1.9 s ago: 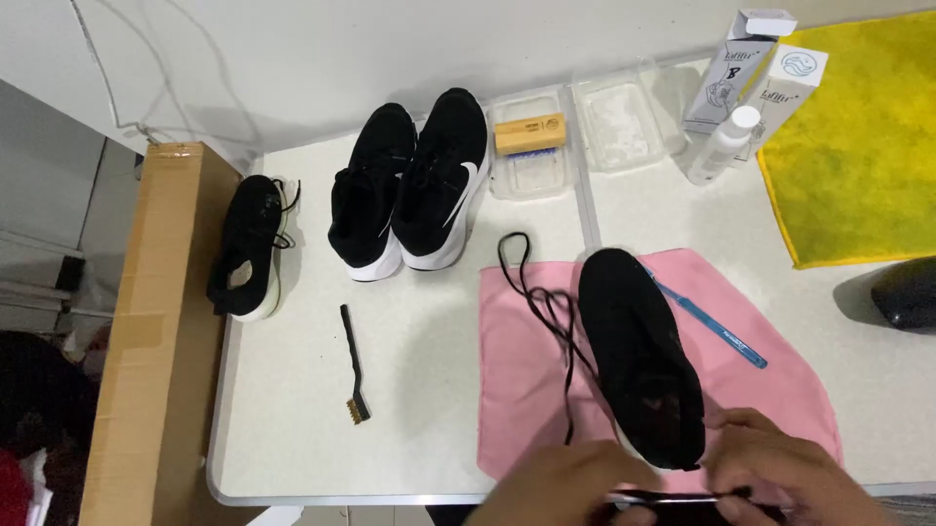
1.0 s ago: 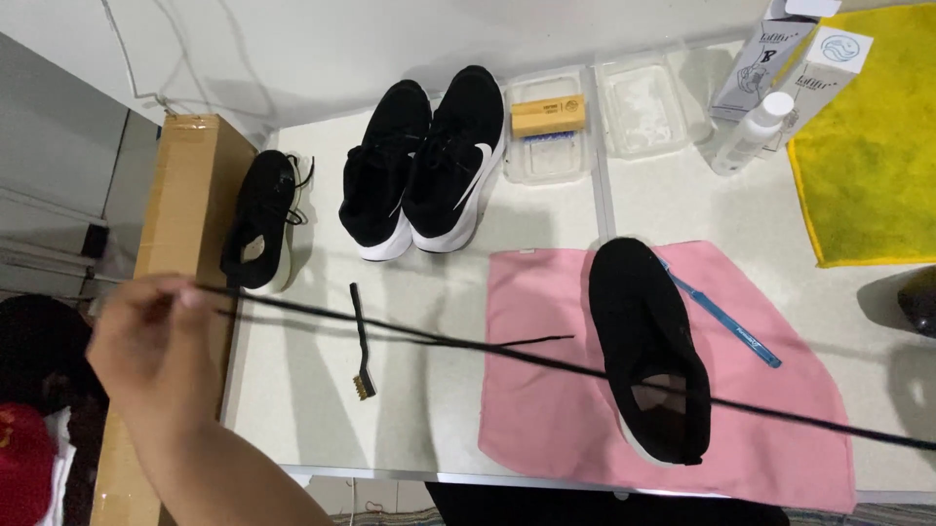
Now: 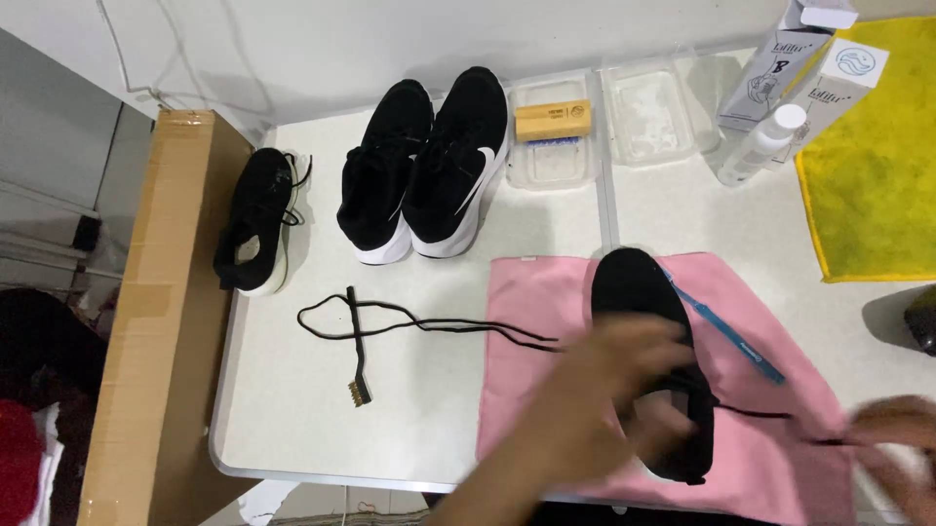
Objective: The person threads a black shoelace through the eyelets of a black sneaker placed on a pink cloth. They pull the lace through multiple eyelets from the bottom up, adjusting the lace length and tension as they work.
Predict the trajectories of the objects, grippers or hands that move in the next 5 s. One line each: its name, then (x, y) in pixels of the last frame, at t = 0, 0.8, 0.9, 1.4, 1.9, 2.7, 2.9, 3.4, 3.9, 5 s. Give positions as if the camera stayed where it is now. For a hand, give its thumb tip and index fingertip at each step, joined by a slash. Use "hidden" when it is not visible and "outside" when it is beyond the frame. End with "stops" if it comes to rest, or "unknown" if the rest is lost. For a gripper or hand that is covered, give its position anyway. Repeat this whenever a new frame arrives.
black shoelace: (490, 326) (415, 319) stops
left hand: (685, 418)/(694, 357) (599, 301)/(596, 298) (584, 308)/(569, 313) (595, 309)/(601, 296) (582, 296)/(589, 305) (583, 300)/(594, 300) (576, 299)/(590, 297) (580, 306)/(603, 302) (595, 305)/(601, 305) (595, 311)/(609, 307)
right hand: (865, 452)/(846, 434) (645, 295)/(635, 288) (640, 304)/(632, 294) (630, 317)/(622, 300) (623, 312)/(624, 299) (626, 304)/(626, 296) (624, 305)/(624, 297) (623, 306)/(624, 297) (623, 304)/(622, 297) (624, 316)/(619, 309)

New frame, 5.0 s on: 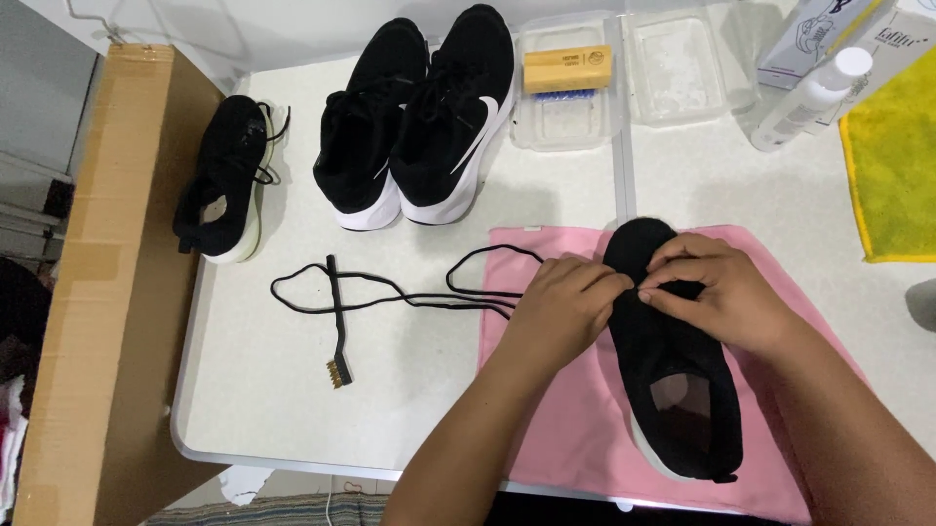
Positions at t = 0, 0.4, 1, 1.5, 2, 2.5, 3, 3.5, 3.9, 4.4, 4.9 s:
left hand: (610, 290)/(626, 285) (617, 293)/(623, 290) (619, 285)/(633, 285) (607, 283)/(617, 287) (612, 294)/(618, 290) (607, 293)/(618, 290) (619, 290)/(626, 285) (616, 293)/(618, 297) (610, 300)/(625, 284) (611, 297)/(622, 291) (628, 300)/(631, 292)

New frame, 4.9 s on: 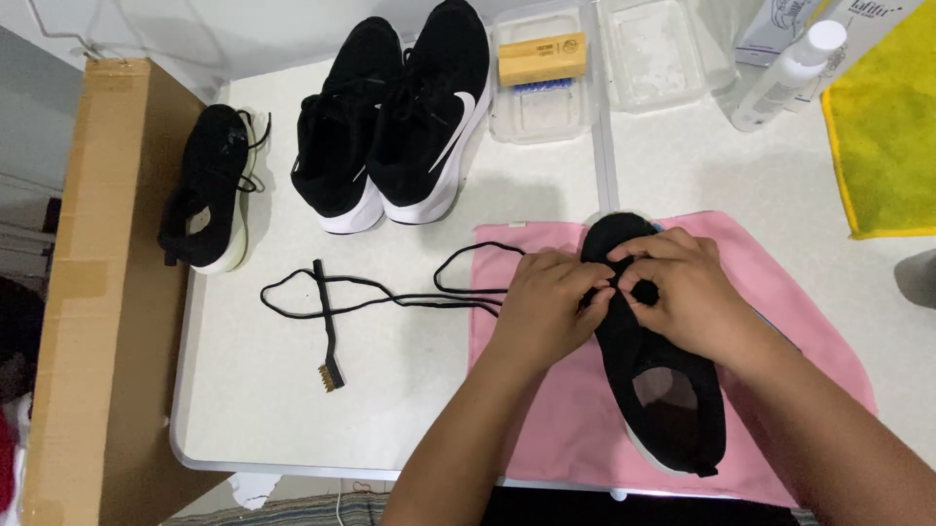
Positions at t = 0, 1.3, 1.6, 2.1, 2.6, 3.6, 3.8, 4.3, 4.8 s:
black shoelace: (395, 298) (460, 303) (505, 285) (472, 271) (456, 324) (398, 279) (389, 260) (410, 274) (413, 280)
left hand: (607, 291)/(610, 283) (583, 316)/(579, 282) (495, 290)/(492, 291) (326, 265)/(343, 249) (185, 302)/(156, 228) (643, 231)/(677, 227) (603, 207)/(622, 186) (618, 252)/(635, 250) (629, 268)/(645, 277)
right hand: (625, 298)/(623, 292) outside/(910, 151) outside/(932, 134) (929, 129)/(922, 139) (913, 131)/(920, 130) (767, 276)/(760, 240) (676, 287)/(691, 266) (687, 302)/(683, 302) (695, 296)/(676, 267)

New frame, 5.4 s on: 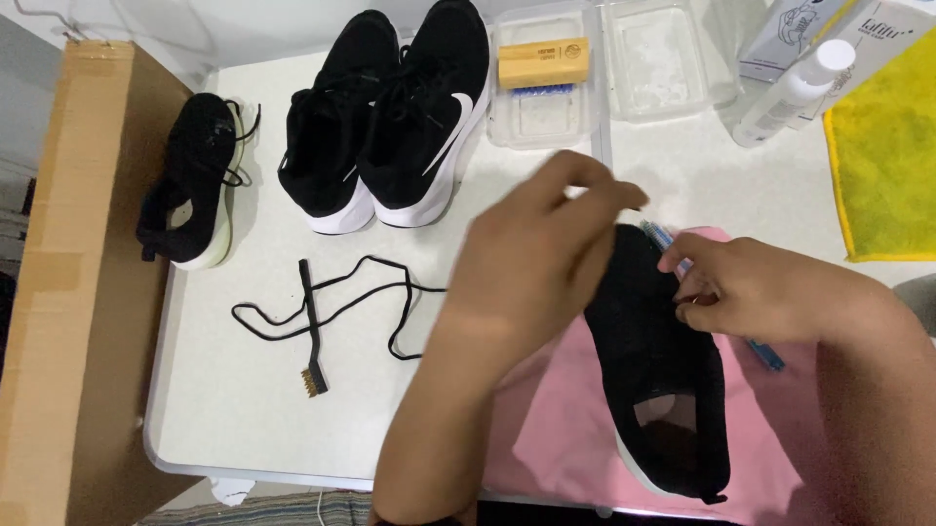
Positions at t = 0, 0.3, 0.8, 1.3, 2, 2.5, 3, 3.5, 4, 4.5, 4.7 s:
left hand: (600, 220)/(636, 201) (614, 239)/(631, 222) (624, 292)/(659, 262) (648, 304)/(656, 285) (647, 302)/(664, 274) (647, 296)/(691, 240) (633, 300)/(652, 278) (640, 296)/(661, 280) (641, 293)/(666, 262) (638, 293)/(658, 270) (645, 295)/(656, 271)
right hand: (688, 312)/(666, 281) (688, 313)/(670, 289) (692, 315)/(664, 290) (701, 312)/(715, 312) (698, 311)/(680, 304) (695, 310)/(655, 305) (688, 311)/(658, 305) (691, 311)/(682, 318) (690, 314)/(661, 315) (686, 312)/(654, 305) (691, 313)/(656, 309)

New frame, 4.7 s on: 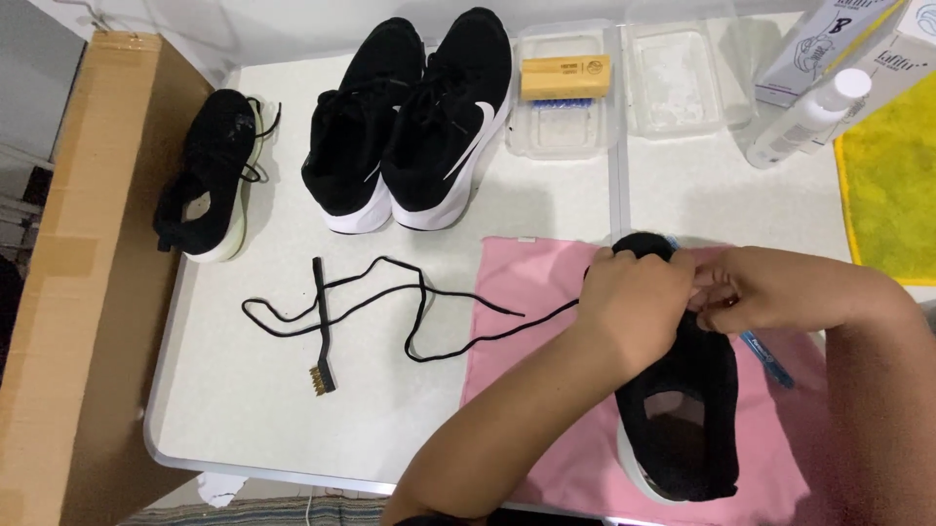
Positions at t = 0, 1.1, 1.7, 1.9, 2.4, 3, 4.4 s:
left hand: (660, 306)/(670, 283) (642, 301)/(662, 280) (646, 316)/(665, 298) (650, 319)/(657, 301) (647, 305)/(663, 293) (644, 315)/(657, 305) (645, 308)/(654, 298)
right hand: (704, 326)/(669, 320) (702, 321)/(675, 324) (703, 320)/(676, 328) (700, 321)/(680, 331) (709, 320)/(673, 317) (707, 324)/(665, 325) (695, 308)/(667, 318)

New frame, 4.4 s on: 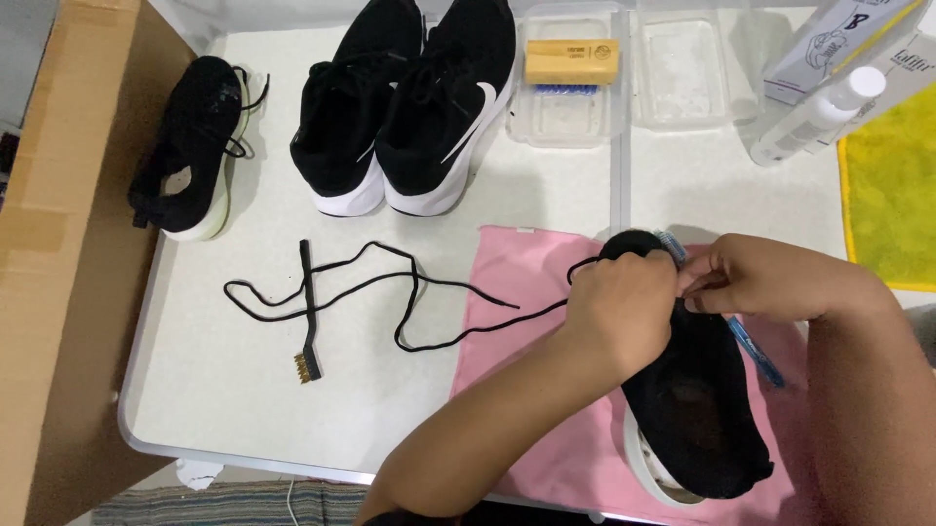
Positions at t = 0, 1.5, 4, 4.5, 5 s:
black shoelace: (414, 275) (414, 278) (414, 279) (414, 279) (455, 293)
unlaced black sneaker: (687, 365) (684, 371) (669, 371) stops
left hand: (643, 305)/(653, 296) (650, 321)/(662, 312) (613, 307)/(629, 296) (671, 338)/(656, 292) (656, 336)/(655, 289)
right hand: (693, 307)/(663, 316) (684, 319)/(681, 335) (743, 266)/(735, 240) (694, 302)/(697, 300) unknown

